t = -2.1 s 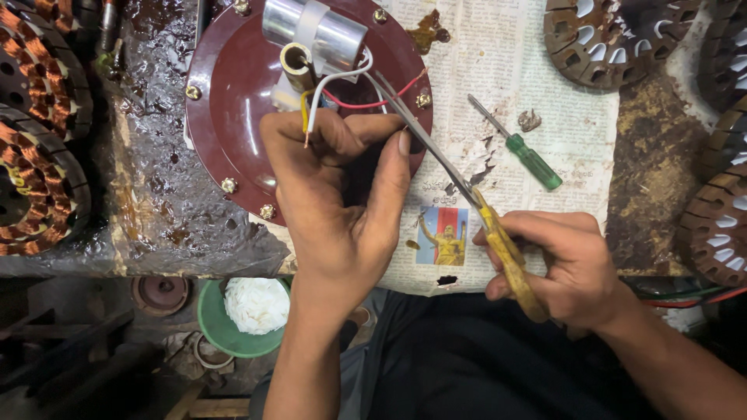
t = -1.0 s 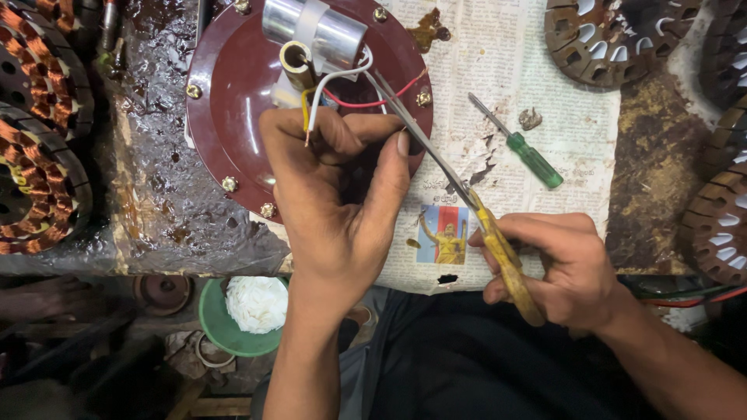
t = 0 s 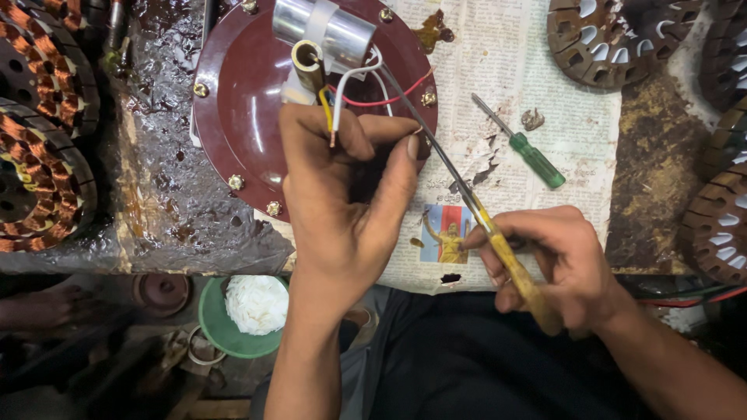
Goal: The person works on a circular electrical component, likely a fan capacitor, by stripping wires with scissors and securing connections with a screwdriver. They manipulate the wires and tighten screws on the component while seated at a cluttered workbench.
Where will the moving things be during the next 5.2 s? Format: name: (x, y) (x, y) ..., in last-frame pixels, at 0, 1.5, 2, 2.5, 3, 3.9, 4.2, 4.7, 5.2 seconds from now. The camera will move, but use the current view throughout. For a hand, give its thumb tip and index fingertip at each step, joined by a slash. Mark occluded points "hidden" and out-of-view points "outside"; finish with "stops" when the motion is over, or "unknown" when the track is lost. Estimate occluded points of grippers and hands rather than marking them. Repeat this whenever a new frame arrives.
yellow-handled scissors: (469, 198) (465, 195) (467, 205) (557, 123) (563, 95) (555, 31) stops
left hand: (408, 142)/(355, 150) (407, 137)/(358, 154) (411, 142)/(356, 152) (401, 141)/(391, 117) (397, 147)/(375, 97) (398, 153)/(367, 109) (399, 149)/(385, 126) (394, 148)/(396, 137) (398, 152)/(397, 144)
right hand: (497, 279)/(473, 239) (479, 273)/(470, 241) (501, 299)/(467, 241) (540, 206)/(568, 175) (538, 146)/(547, 112) (423, 154)/(432, 130) (422, 154)/(433, 130) (410, 155)/(437, 123) (433, 153)/(435, 130)

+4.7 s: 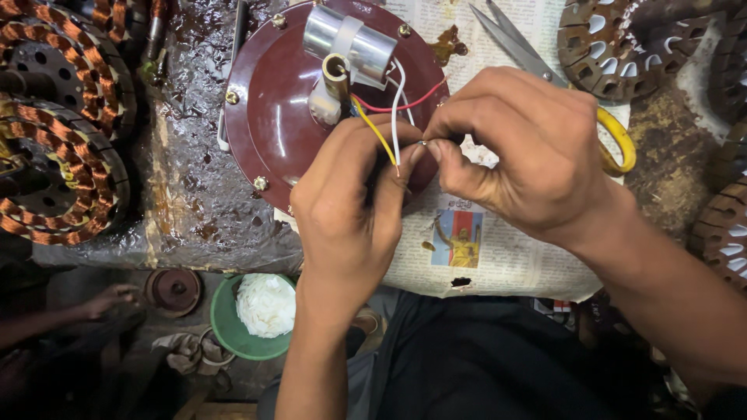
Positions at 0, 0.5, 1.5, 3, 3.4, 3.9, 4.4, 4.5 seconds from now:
maroon fan motor with capacitor and wires: (336, 105) (338, 112) (339, 123) (340, 116) (342, 121) stops
left hand: (407, 146)/(410, 136) (411, 151)/(410, 143) (382, 192)/(374, 169) (454, 161)/(448, 135) (455, 159)/(450, 131) stops
right hand: (422, 152)/(447, 123) (443, 152)/(445, 131) (459, 121)/(468, 99) (462, 113)/(469, 129) (476, 133)/(481, 107) (478, 130)/(483, 123) (465, 110)/(470, 137) (483, 92)/(481, 137)

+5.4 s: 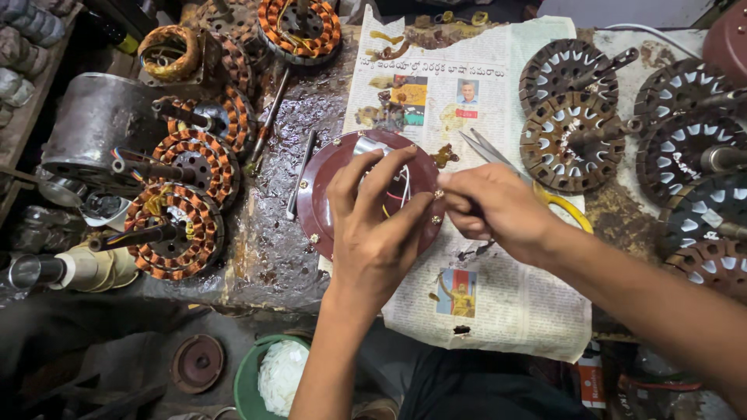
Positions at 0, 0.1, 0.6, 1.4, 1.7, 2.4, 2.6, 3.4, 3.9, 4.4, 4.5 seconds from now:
left hand: (432, 217)/(427, 198) (430, 218)/(428, 199) (432, 221)/(428, 199) (430, 215)/(426, 196) (432, 216)/(427, 198) (430, 210)/(426, 193) (428, 209)/(424, 190) (423, 213)/(419, 196) (424, 213)/(422, 196) (418, 208)/(418, 191) (415, 210)/(408, 190)
right hand: (444, 183)/(447, 207) (455, 180)/(452, 197) (445, 202)/(447, 191) (440, 208)/(441, 186) (444, 204)/(442, 195) (443, 201)/(443, 185) (443, 199)/(444, 187) (441, 208)/(435, 195) (441, 199)/(439, 192) (436, 200)/(432, 187) (435, 199)/(434, 188)

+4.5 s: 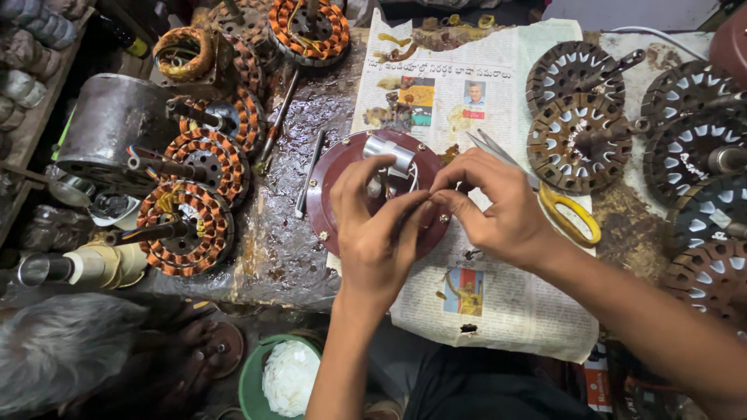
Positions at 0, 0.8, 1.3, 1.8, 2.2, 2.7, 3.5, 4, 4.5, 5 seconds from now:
green-handled screwdriver: hidden hidden hidden hidden hidden (522, 220) (529, 233) (459, 220) (432, 205) (427, 196)
left hand: (421, 206)/(415, 186) (335, 255)/(329, 238) (387, 235)/(382, 215) (405, 217)/(403, 198) (369, 208)/(365, 196) (376, 192)/(378, 155) (389, 178)/(380, 157) (396, 207)/(388, 159) (400, 196)/(385, 155) (404, 198)/(386, 158)
right hand: (441, 196)/(440, 185) (431, 195)/(422, 176) (433, 207)/(421, 194) (435, 182)/(424, 172) (424, 205)/(411, 179) (490, 160)/(489, 136) (516, 195)/(504, 195) (440, 224)/(436, 216) (438, 231)/(424, 194) (437, 231)/(423, 191)

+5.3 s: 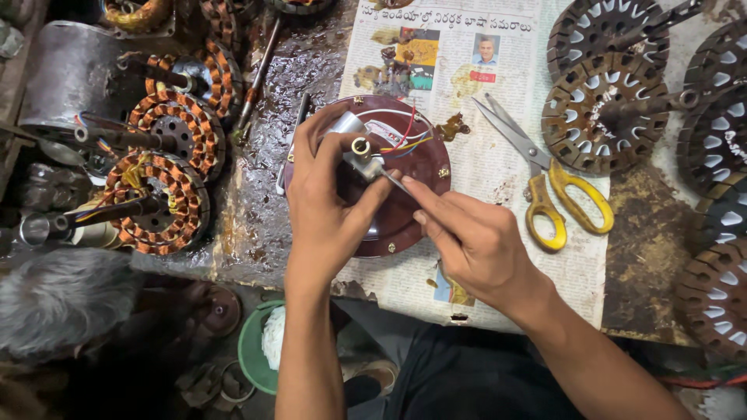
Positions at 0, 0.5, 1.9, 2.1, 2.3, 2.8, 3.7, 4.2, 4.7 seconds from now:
green-handled screwdriver: (403, 187) (441, 207) (436, 196) (430, 200) (432, 204) (431, 201) (429, 199) (439, 202) (435, 205)
left hand: (389, 180)/(365, 139) (383, 175)/(356, 129) stops
right hand: (422, 219)/(406, 176) (429, 203)/(440, 200) (443, 199)/(438, 179) (435, 202)/(436, 185) (436, 205)/(437, 187) (441, 203)/(434, 186) (439, 198)/(428, 189) (444, 198)/(439, 186) (438, 202)/(436, 188)

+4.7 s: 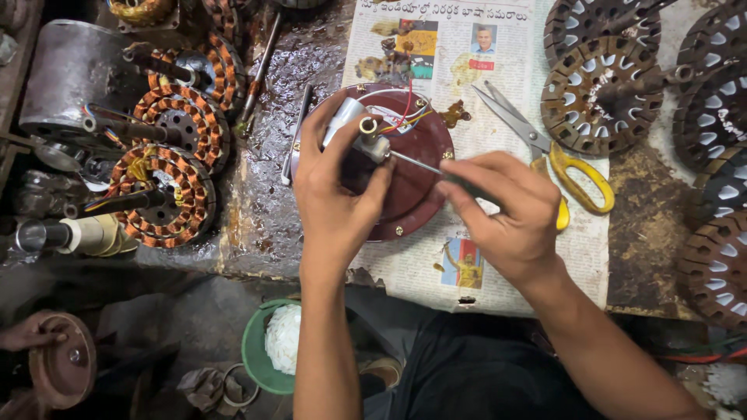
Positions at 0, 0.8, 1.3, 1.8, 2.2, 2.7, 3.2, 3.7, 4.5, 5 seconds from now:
right hand: (447, 182)/(446, 167) (443, 197)/(445, 167) (435, 198)/(443, 170) (434, 191)/(436, 163) (434, 190)/(437, 163) (437, 190)/(440, 169) (444, 189)/(446, 170) (435, 186)/(436, 170) (435, 184)/(439, 166) (429, 194)/(441, 163)

